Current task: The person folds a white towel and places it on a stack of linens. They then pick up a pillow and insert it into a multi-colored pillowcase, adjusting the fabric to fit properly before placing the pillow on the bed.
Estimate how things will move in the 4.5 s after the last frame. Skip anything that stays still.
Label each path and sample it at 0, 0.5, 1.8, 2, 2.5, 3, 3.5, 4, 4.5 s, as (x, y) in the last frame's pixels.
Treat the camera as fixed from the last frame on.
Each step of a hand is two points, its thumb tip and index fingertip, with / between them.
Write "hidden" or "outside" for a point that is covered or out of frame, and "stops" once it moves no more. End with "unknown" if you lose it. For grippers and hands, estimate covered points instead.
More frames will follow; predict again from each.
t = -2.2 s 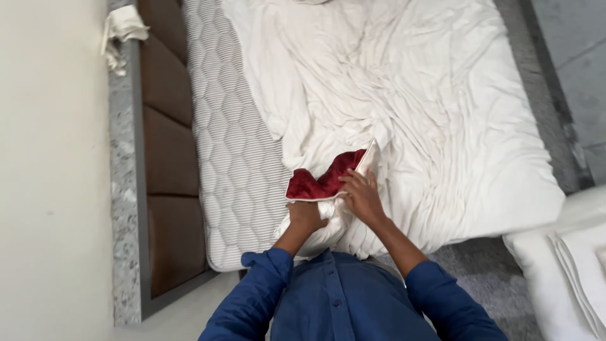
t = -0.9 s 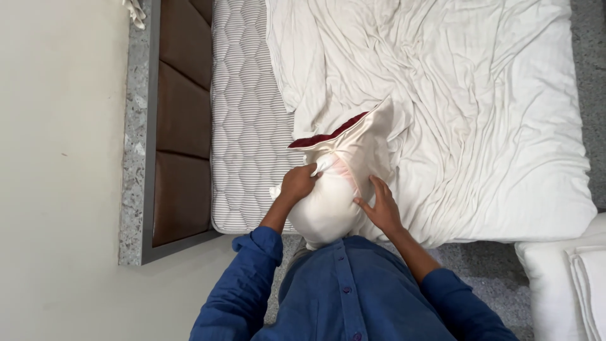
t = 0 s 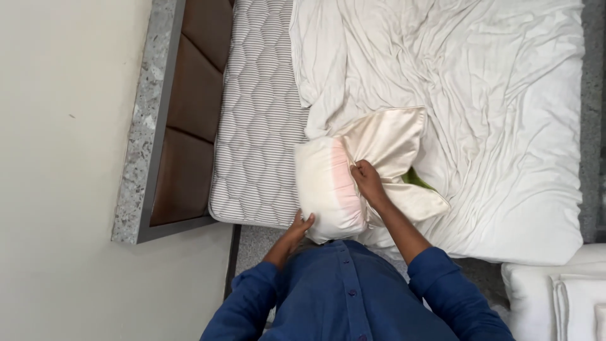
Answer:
cream and pink pillow: (330, 188) (336, 182) (328, 178) (327, 182) (308, 182) (310, 182) (309, 177) (311, 179) (316, 186)
red, green and beige pillowcase: (393, 161) (404, 162) (383, 165) (386, 166) (371, 166) (367, 165) (368, 163) (370, 164) (387, 174)
left hand: (315, 214)/(303, 205) (319, 205)/(313, 200) (313, 182)/(320, 180) (311, 186)/(314, 186) (336, 218)/(334, 176) (330, 206)/(336, 204) (334, 198)/(342, 195) (337, 198)/(344, 196) (331, 189)/(335, 188)
right hand: (351, 167)/(354, 173) (364, 161)/(360, 161) (379, 195)/(386, 199) (384, 196)/(390, 198) (347, 196)/(353, 189) (358, 193)/(365, 190) (356, 194)/(375, 184) (364, 196)/(384, 184) (384, 195)/(393, 184)

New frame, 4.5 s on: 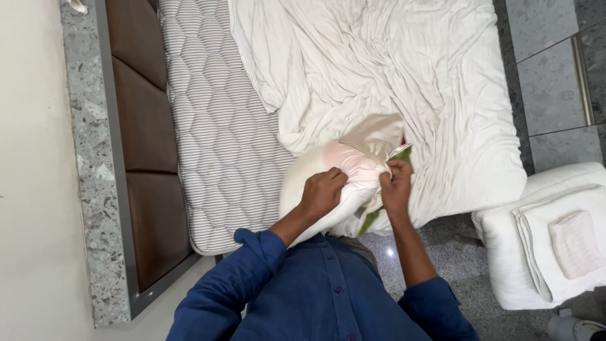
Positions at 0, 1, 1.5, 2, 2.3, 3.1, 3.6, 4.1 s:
cream and pink pillow: (322, 186) (310, 190) (303, 190) (296, 195) (294, 194) (294, 187) stops
red, green and beige pillowcase: (381, 153) (371, 162) (367, 165) (359, 163) (356, 165) (358, 162) (353, 164) (353, 163)
left hand: (338, 185)/(343, 183) (333, 187)/(331, 172) (319, 184)/(320, 168) (330, 205)/(320, 166) (318, 200)/(312, 173) (330, 194)/(315, 166) (317, 188)/(316, 167) (321, 192)/(318, 157)
right hand: (382, 175)/(389, 162) (349, 166)/(354, 157) (352, 172)/(376, 153) (334, 176)/(354, 153) (333, 174)/(352, 152) (340, 179)/(352, 166) (338, 177)/(351, 156) (346, 172)/(364, 150)

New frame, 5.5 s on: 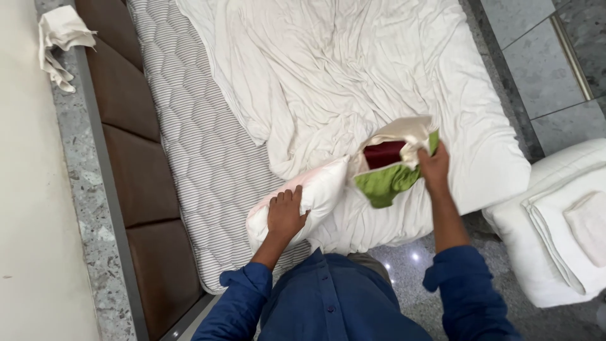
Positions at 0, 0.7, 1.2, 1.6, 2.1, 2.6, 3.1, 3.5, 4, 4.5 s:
cream and pink pillow: (299, 202) (298, 199) (296, 204) (287, 190) (295, 212) (228, 205) (220, 221) (224, 224) (227, 230) (227, 230)
red, green and beige pillowcase: (396, 161) (399, 115) stops
left hand: (308, 211)/(298, 186) (309, 210)/(296, 185) (270, 214)/(249, 211) (245, 226)/(242, 237) (252, 235)/(251, 252) (184, 237)/(189, 240) (203, 237)/(176, 244) (208, 238)/(181, 246) (255, 230)/(226, 232) (318, 137)/(301, 123)
right hand: (421, 148)/(424, 139) (348, 165)/(357, 146) (328, 175)/(332, 170) (336, 179)/(336, 165) (322, 214)/(332, 208) (271, 238)/(280, 209) (273, 248)/(265, 214) (341, 200)/(346, 187) (372, 182)/(375, 172) (386, 137)/(389, 125)

